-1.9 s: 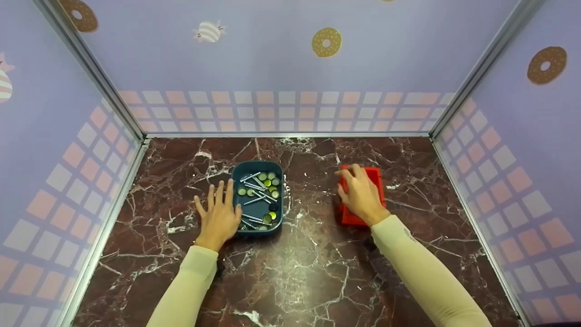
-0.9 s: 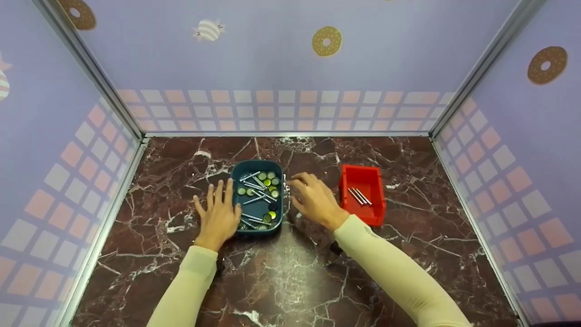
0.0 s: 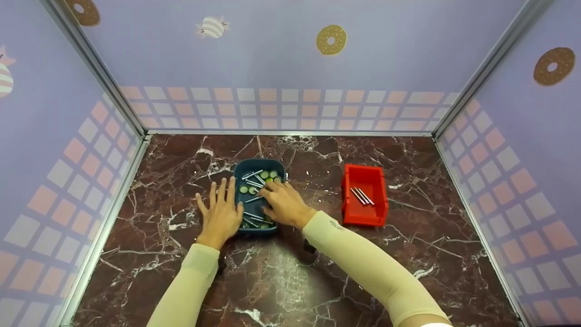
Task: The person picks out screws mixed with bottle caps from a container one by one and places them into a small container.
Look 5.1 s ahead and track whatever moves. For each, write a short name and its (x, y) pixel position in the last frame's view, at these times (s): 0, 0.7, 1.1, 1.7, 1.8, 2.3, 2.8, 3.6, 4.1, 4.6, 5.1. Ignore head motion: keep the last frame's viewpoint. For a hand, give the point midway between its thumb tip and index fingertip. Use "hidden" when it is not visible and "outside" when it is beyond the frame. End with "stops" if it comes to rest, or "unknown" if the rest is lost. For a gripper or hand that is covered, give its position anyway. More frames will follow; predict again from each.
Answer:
silver screw: (253, 215) (253, 215) (251, 210) (252, 211) (253, 213) (255, 214) (260, 209) hidden hidden hidden (303, 197)
right hand: (258, 197) (253, 212) (257, 209) (260, 206) (261, 207) (262, 207) (265, 203) (273, 196) (284, 188) (299, 185) (305, 193)

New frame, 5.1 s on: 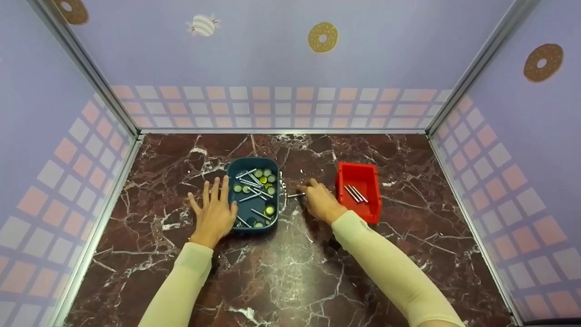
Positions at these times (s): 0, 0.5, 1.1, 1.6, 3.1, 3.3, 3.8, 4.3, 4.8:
silver screw: (296, 195) (296, 199) (310, 178) (350, 171) hidden (350, 200) stops
right hand: (299, 191) (303, 194) (315, 180) (349, 171) (318, 177) (298, 184) (252, 206) (244, 216) (249, 210)

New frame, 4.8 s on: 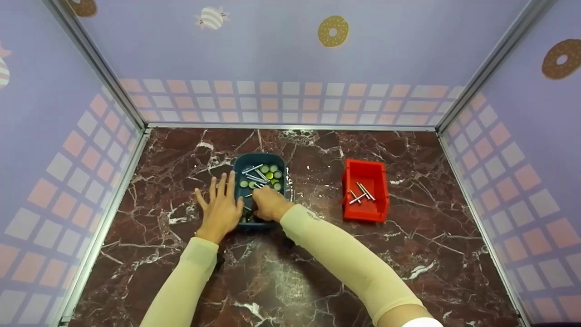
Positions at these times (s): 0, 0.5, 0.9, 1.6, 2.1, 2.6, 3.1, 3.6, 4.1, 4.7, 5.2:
silver screw: hidden hidden hidden hidden hidden (284, 188) (302, 179) (325, 175) (349, 172) (359, 175) (359, 177)
right hand: (255, 206) (260, 200) (260, 200) (260, 203) (269, 191) (286, 187) (302, 177) (319, 171) (344, 167) (356, 170) (356, 172)

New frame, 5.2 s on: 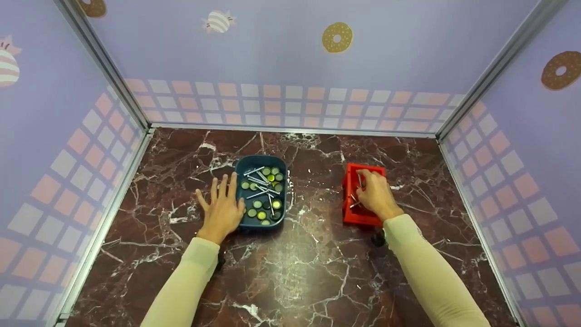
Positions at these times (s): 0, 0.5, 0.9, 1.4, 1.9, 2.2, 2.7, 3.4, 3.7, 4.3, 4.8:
silver screw: (360, 181) (360, 184) (360, 194) stops
right hand: (356, 176) (358, 182) (357, 177) (345, 167) (316, 176) (292, 182) (270, 193) (265, 196) (264, 198) (260, 199) (255, 202)

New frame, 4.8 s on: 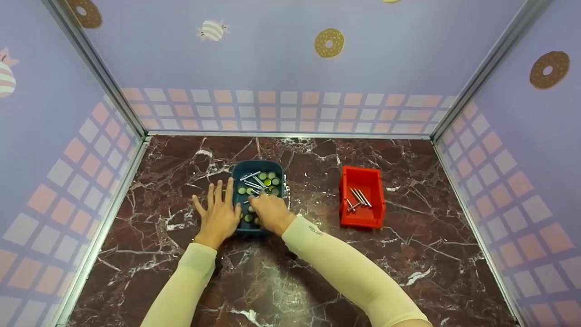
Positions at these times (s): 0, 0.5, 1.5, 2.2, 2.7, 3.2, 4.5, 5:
silver screw: hidden hidden hidden (304, 181) (326, 178) (344, 177) (354, 186) hidden
right hand: (252, 206) (249, 198) (274, 186) (299, 177) (320, 173) (340, 172) (354, 184) (348, 177)

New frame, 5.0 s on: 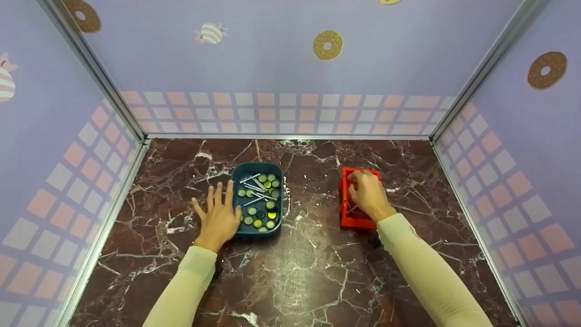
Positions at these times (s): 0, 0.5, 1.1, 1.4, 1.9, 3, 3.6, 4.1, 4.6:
right hand: (348, 179) (338, 174) (316, 181) (302, 184) (278, 189) (252, 197) (257, 201) stops

